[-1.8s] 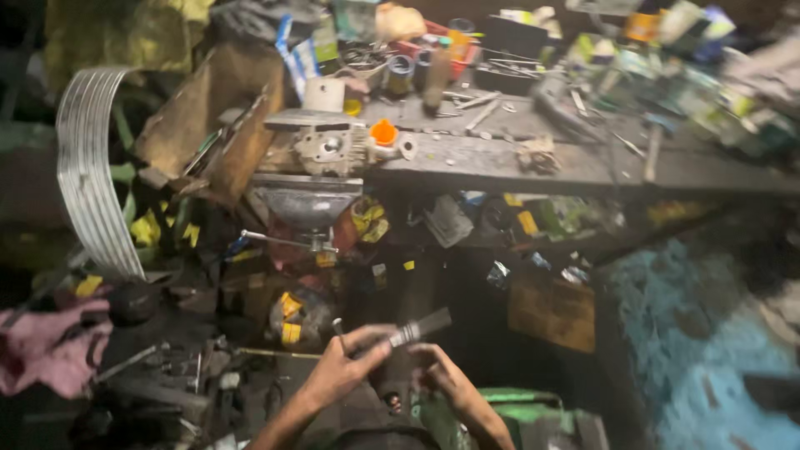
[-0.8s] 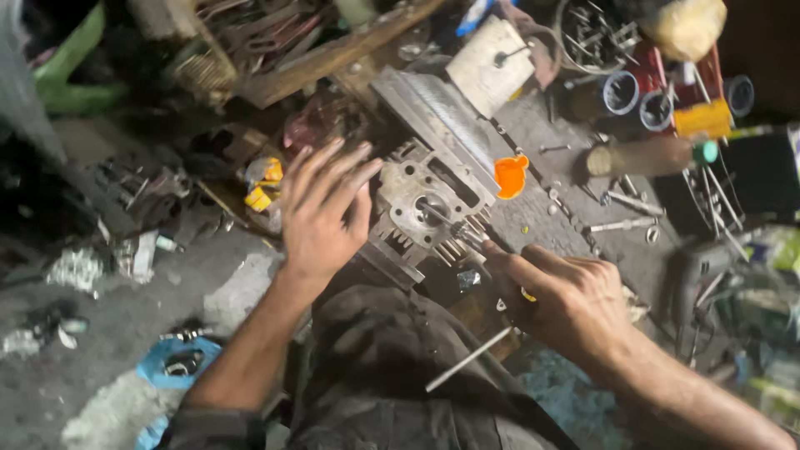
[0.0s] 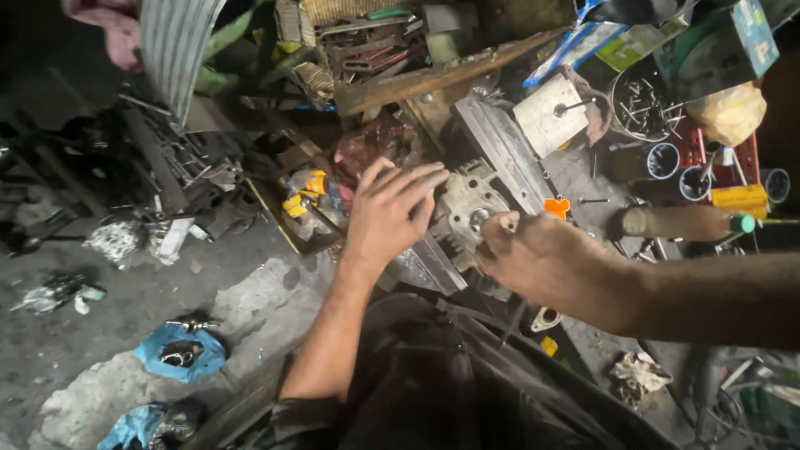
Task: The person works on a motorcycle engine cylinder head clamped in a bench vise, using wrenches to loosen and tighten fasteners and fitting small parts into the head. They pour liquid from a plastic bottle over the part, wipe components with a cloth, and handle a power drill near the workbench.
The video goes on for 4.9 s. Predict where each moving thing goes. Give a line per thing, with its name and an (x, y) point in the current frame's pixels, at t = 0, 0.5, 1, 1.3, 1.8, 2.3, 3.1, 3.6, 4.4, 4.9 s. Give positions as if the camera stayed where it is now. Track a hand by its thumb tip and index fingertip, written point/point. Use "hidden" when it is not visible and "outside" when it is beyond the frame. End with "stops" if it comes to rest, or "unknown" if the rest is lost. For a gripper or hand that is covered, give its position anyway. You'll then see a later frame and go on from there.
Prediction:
finned cylinder head with intake pipe: (472, 210) (472, 210) (472, 210) (472, 210) (472, 210) (472, 210) (472, 210) (472, 210) (472, 210) (482, 226)
T-handle metal cutter tool: (515, 269) (519, 241) (508, 240) (499, 249) (559, 255) (588, 289) (618, 324) (576, 353) (603, 308) (612, 290)
left hand: (431, 190)/(443, 174) (433, 193)/(446, 173) (500, 312)/(480, 316) (460, 322)/(451, 287) (635, 230)/(619, 205) (501, 75)/(495, 73) (358, 173)/(355, 164) (365, 169)/(360, 168) (383, 267)/(366, 182) (297, 233)/(309, 200)
right hand: (522, 259)/(494, 243) (547, 212)/(506, 223) (578, 265)/(514, 237) (517, 284)/(451, 222) (541, 230)/(523, 230) outside (595, 323)/(600, 319) (581, 325)/(588, 326) (572, 309)/(609, 290) (519, 320)/(512, 313)

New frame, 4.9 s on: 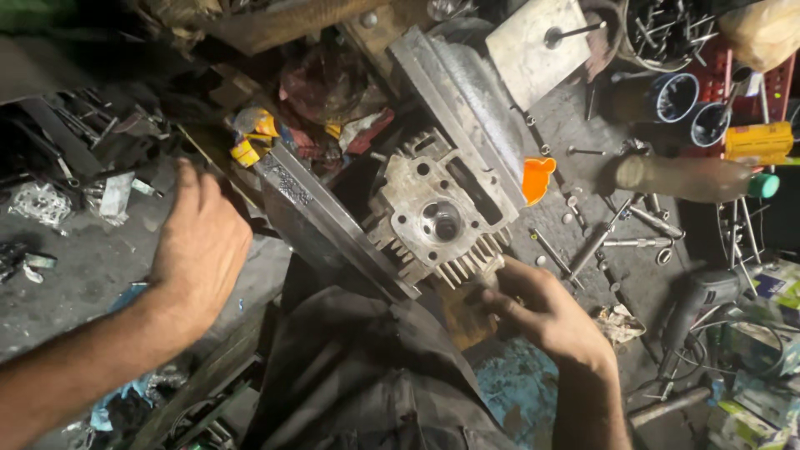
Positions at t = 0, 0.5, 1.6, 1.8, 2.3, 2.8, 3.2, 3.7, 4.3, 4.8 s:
finned cylinder head with intake pipe: (442, 215) (432, 211) (408, 180) (410, 191) (408, 185) (449, 220) (485, 259) (491, 288) (447, 204) (450, 183)
steel vise handle: hidden (254, 208) (274, 234) (275, 234) (278, 235) (326, 276) (333, 278) stops
left hand: (218, 220)/(230, 175) (231, 186)/(230, 183) (294, 186)/(269, 172) (381, 268)/(381, 257) (285, 195)/(284, 185) (337, 280)/(315, 260) (423, 273)/(418, 253) (462, 335)/(450, 262) (457, 298)/(507, 227) (445, 313)/(531, 212)
right hand: (490, 301)/(484, 288) (498, 306)/(482, 254) (454, 261)/(439, 235) (458, 275)/(441, 249) (452, 271)/(434, 242) (491, 288)/(472, 261) (569, 297)/(551, 272) (619, 267)/(592, 265) (435, 6)/(402, 4) outside/(356, 2)

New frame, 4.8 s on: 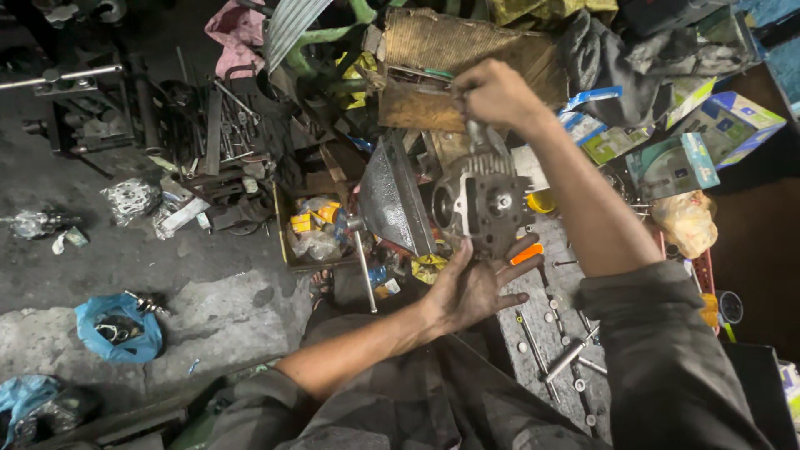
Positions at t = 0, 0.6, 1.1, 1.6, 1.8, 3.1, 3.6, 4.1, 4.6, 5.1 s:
finned cylinder head with intake pipe: (479, 200) (450, 195) (447, 198) (447, 201) (448, 204) (449, 198) stops
steel vise handle: (364, 269) (364, 269) (364, 269) (363, 272) (362, 276) (337, 178) (362, 265) (354, 269) (347, 273) (339, 242)
left hand: (462, 238)/(523, 230) (456, 232)/(490, 241) (467, 275)/(484, 294) (377, 298)/(373, 320) (353, 284)/(362, 306) (306, 134)/(331, 135) (371, 311)/(377, 310) (367, 302)/(364, 285) (351, 253)/(372, 259) (346, 208)/(364, 212)
right hand: (472, 102)/(459, 108) (422, 124)/(400, 91) (535, 261)/(536, 255) (457, 231)/(437, 222) (451, 236)/(445, 223) (450, 233)/(438, 222) (448, 236)/(436, 227) (446, 237)/(434, 228) (444, 237)/(434, 227) (447, 251)/(433, 241)

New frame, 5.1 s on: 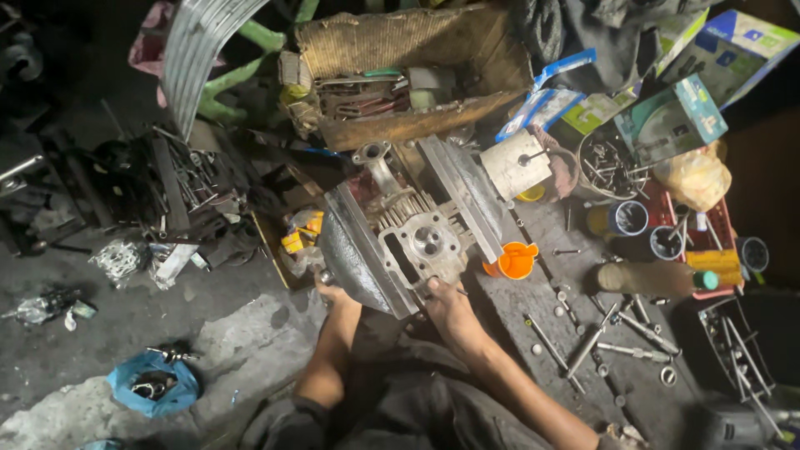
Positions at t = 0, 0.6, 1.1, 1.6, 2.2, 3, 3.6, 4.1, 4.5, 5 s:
T-handle metal cutter tool: (585, 349) (585, 349) (585, 349) (585, 349) (595, 342) (599, 339) (470, 294) (456, 260) stops
steel vise handle: (325, 279) (306, 232) (298, 231) (290, 219) stops
left hand: (322, 241)/(343, 240) (246, 171)/(273, 197) (218, 159)/(246, 175) (244, 144)/(246, 145) (510, 400)/(511, 405) (524, 368)/(514, 347) (317, 268)/(326, 264) (375, 213)/(359, 181) (381, 222)/(364, 193) (482, 320)/(465, 305)
right hand: (434, 280)/(418, 266) (443, 291)/(425, 280) (442, 299)/(438, 280) (435, 309)/(441, 279) (573, 349)/(596, 352) (577, 348)/(576, 304) (485, 318)/(466, 263) (492, 294)/(471, 278) (464, 285)/(465, 271) (546, 272)/(574, 205)

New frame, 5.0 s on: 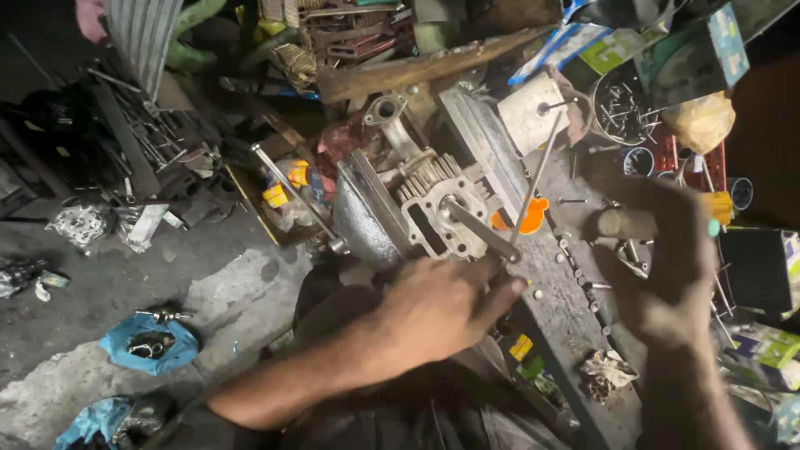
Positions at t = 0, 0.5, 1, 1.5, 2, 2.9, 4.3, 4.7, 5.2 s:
T-handle metal cutter tool: (485, 234) (462, 250) (482, 239) (472, 236) (441, 190) (445, 225) (625, 273) (587, 273) (586, 274)
left hand: (506, 291)/(484, 274) (436, 331)/(433, 311) (610, 227)/(578, 190) (420, 331)/(382, 339) (503, 213)/(504, 120) (402, 375)/(400, 293) (319, 219)/(305, 190) (328, 192)/(317, 170) (322, 197)/(306, 187)
right hand: (587, 252)/(622, 182) (494, 279)/(458, 244) (502, 250)/(483, 220) (493, 276)/(463, 231) (464, 251)/(452, 220) (470, 282)/(447, 235) (613, 299)/(665, 302) (592, 310)/(580, 312) unknown

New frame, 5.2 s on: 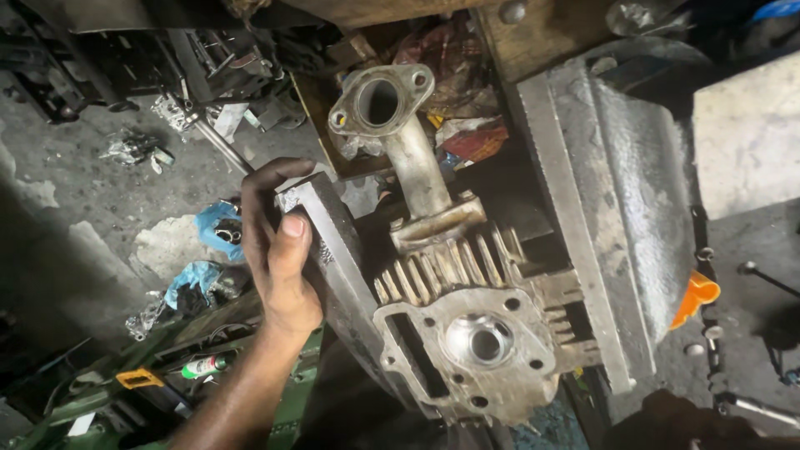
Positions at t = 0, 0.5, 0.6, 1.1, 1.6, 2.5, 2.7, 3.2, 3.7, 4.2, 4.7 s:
T-handle metal cutter tool: (765, 433) (761, 403) (761, 398) (732, 428) (579, 412) (500, 373) (491, 392) (544, 371) (508, 386) (536, 366) (516, 425)
left hand: (294, 222)/(301, 175) (291, 213)/(288, 142) (289, 213)/(298, 139) (300, 199)/(308, 113) (321, 240)/(297, 177) (416, 445)/(430, 424) (400, 441)/(404, 389) outside outside/(368, 416) (674, 414)/(751, 287) outside/(478, 429)

